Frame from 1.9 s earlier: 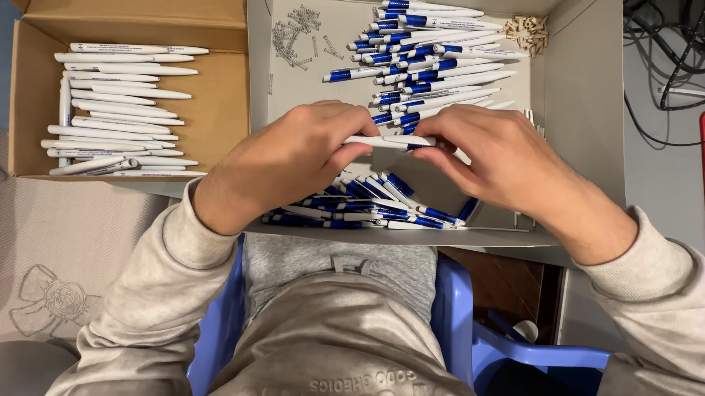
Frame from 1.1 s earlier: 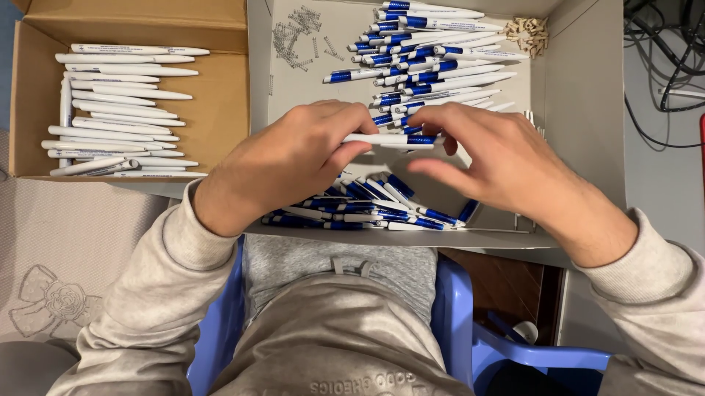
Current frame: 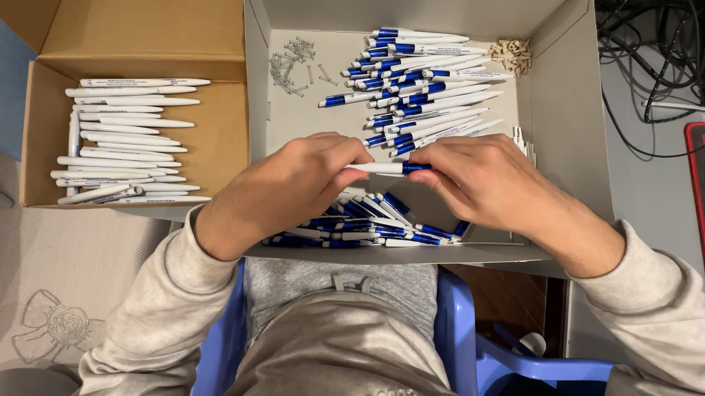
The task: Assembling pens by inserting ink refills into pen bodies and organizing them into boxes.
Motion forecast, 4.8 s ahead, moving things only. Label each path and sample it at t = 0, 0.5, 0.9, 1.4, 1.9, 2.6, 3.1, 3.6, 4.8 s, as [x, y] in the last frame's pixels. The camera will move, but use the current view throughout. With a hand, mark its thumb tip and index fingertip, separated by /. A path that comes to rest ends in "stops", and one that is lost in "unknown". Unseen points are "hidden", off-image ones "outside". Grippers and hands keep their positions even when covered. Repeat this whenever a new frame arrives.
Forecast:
white pen with blue top: [369, 168] [379, 156] [413, 162] [430, 136] [457, 113] [440, 109] [437, 101] stops
left hand: [362, 175]/[357, 177] [371, 181]/[379, 147] [392, 172]/[403, 196] [422, 155]/[428, 160] [354, 153]/[360, 143] [278, 167]/[286, 199] [289, 168]/[294, 191] [297, 165]/[302, 193] [313, 180]/[312, 191]
right hand: [414, 176]/[414, 164] [422, 155]/[417, 157] [450, 123]/[433, 82] [441, 101]/[439, 45] [475, 69]/[479, 9] [433, 130]/[432, 113] [452, 116]/[467, 102] [503, 144]/[513, 148] [524, 76]/[542, 93]

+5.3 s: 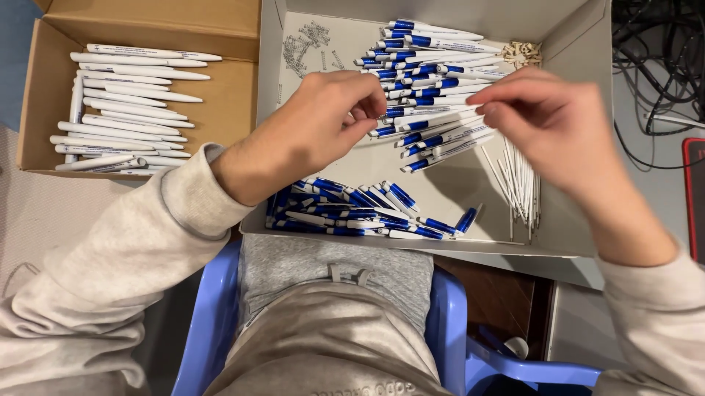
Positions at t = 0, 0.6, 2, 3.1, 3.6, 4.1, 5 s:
thin white ink refill: [480, 107] [470, 113] [465, 118] [441, 157] [442, 139] [437, 144] [440, 148]
small metal spring: [378, 119] [381, 123] [381, 126] [399, 146] [397, 132] [395, 134] [407, 142]
left hand: [374, 118]/[377, 121] [377, 124]/[378, 123] [376, 126]/[377, 127] [397, 143]/[391, 145] [391, 136]/[384, 139] [391, 138]/[388, 133] [405, 142]/[396, 146]
right hand: [483, 107]/[471, 101] [477, 114]/[468, 112] [472, 118]/[461, 115] [438, 159]/[433, 158] [445, 143]/[443, 144] [443, 143]/[439, 154] [438, 150]/[435, 154]

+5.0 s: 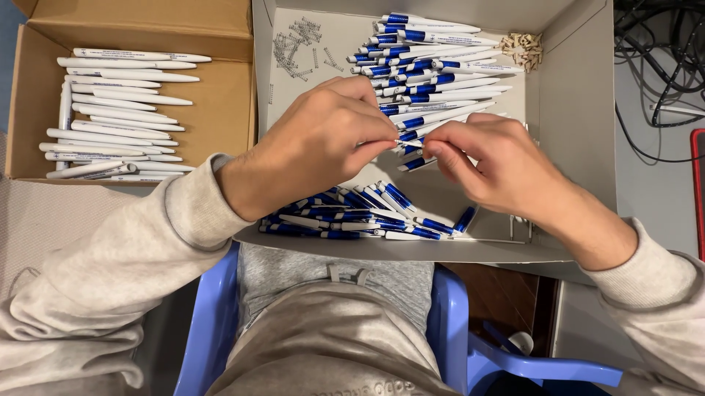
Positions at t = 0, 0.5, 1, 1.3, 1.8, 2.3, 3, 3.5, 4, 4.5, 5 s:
thin white ink refill: [434, 147] [430, 140] [440, 134] [438, 137] [439, 137] [453, 114] [474, 109] [462, 118] [448, 128] [443, 138] hidden
small metal spring: [399, 142] [394, 130] [405, 129] [403, 131] [404, 130] [417, 102] [439, 106] [431, 119] hidden hidden hidden
white pen barrel: [142, 97] [142, 97] [142, 97] [142, 97] [143, 95] [209, 9] [344, 98] [355, 110] [361, 123] [386, 148] [367, 147]
left hand: [396, 141]/[387, 146] [390, 146]/[397, 114] [220, 9]/[204, 18] [159, 94]/[159, 90] [176, 100]/[175, 93] [54, 17]/[39, 35] [319, 89]/[338, 74] [332, 101]/[357, 98] [352, 116]/[368, 112] [380, 153]/[402, 144] [364, 158]/[393, 127]
right hand: [432, 149]/[429, 153] [437, 141]/[433, 150] [444, 138]/[442, 138] [443, 140]/[439, 140] [444, 139]/[442, 140] [457, 120]/[453, 119] [476, 109]/[473, 115] [464, 121]/[461, 123] [451, 130]/[443, 125] [450, 140]/[434, 118] [464, 144]/[450, 155]

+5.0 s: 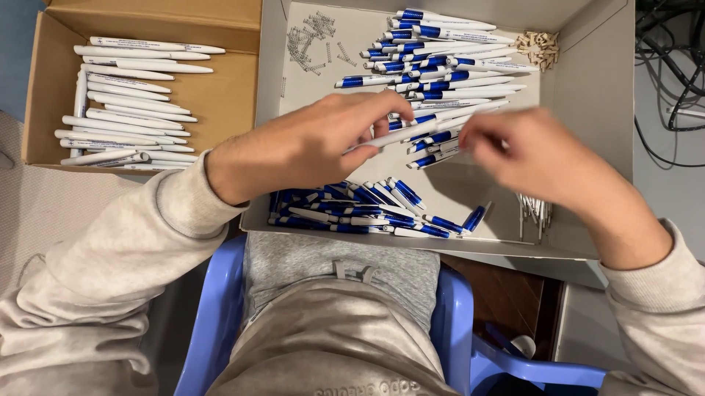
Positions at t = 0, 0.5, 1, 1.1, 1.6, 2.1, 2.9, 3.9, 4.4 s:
white pen barrel: [383, 141] [368, 149] hidden hidden hidden hidden [361, 99] [376, 127] [383, 138]
blue pen top with white clip: [407, 194] [407, 194] [407, 194] [407, 194] hidden hidden [416, 120] [422, 141] [423, 152]
left hand: [376, 153]/[406, 123] [323, 152]/[415, 132] [360, 170]/[412, 181] [395, 173]/[412, 187] [392, 174]/[410, 178] [378, 157]/[407, 167] [383, 118]/[388, 97] [391, 143]/[402, 132] [393, 160]/[406, 148]
right hand: [477, 143]/[462, 153] [479, 161]/[484, 170] [552, 85]/[539, 92] [565, 71]/[543, 85] [582, 62]/[570, 67] [574, 67]/[563, 66] [462, 112]/[460, 103] [442, 147]/[416, 131] [445, 153]/[428, 156]

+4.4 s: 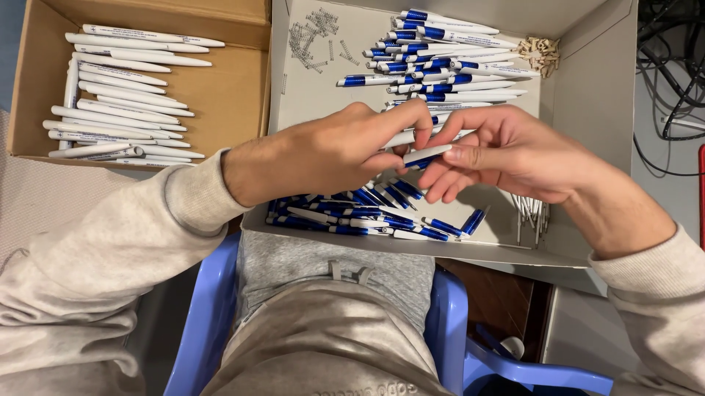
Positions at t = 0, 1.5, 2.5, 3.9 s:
white pen barrel: [388, 141] [383, 144] [388, 144] [382, 124]
blue pen top with white clip: [427, 156] [427, 152] [431, 166] [428, 139]
left hand: [396, 163]/[410, 152] [402, 164]/[412, 149] [421, 174]/[413, 152] [407, 148]/[405, 127]
right hand: [449, 158]/[431, 160] [449, 152]/[413, 148] [447, 176]/[421, 167] [438, 141]/[441, 139]

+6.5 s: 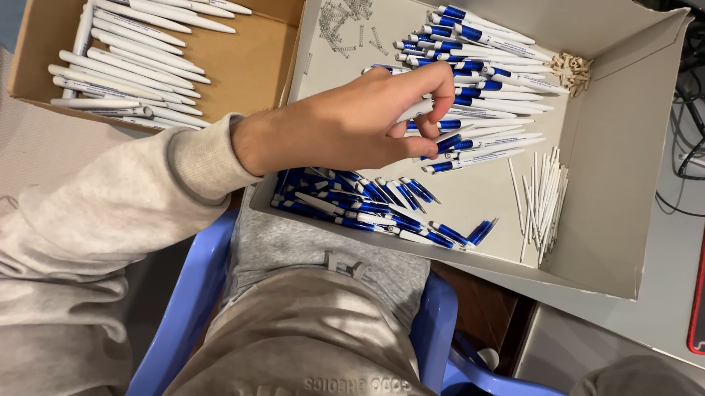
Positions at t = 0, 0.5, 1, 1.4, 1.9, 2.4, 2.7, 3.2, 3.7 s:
blue pen top with white clip: [447, 143] [447, 144] [447, 145] [454, 136] [462, 133] [506, 122] [516, 122] [504, 122] [501, 128]
left hand: [433, 148]/[431, 123] [431, 149]/[431, 124] [430, 148]/[430, 122] [439, 144]/[436, 116] [446, 143]/[442, 115] [433, 113]/[474, 91] [434, 120]/[479, 88] [449, 121]/[462, 115] [447, 129]/[458, 120]

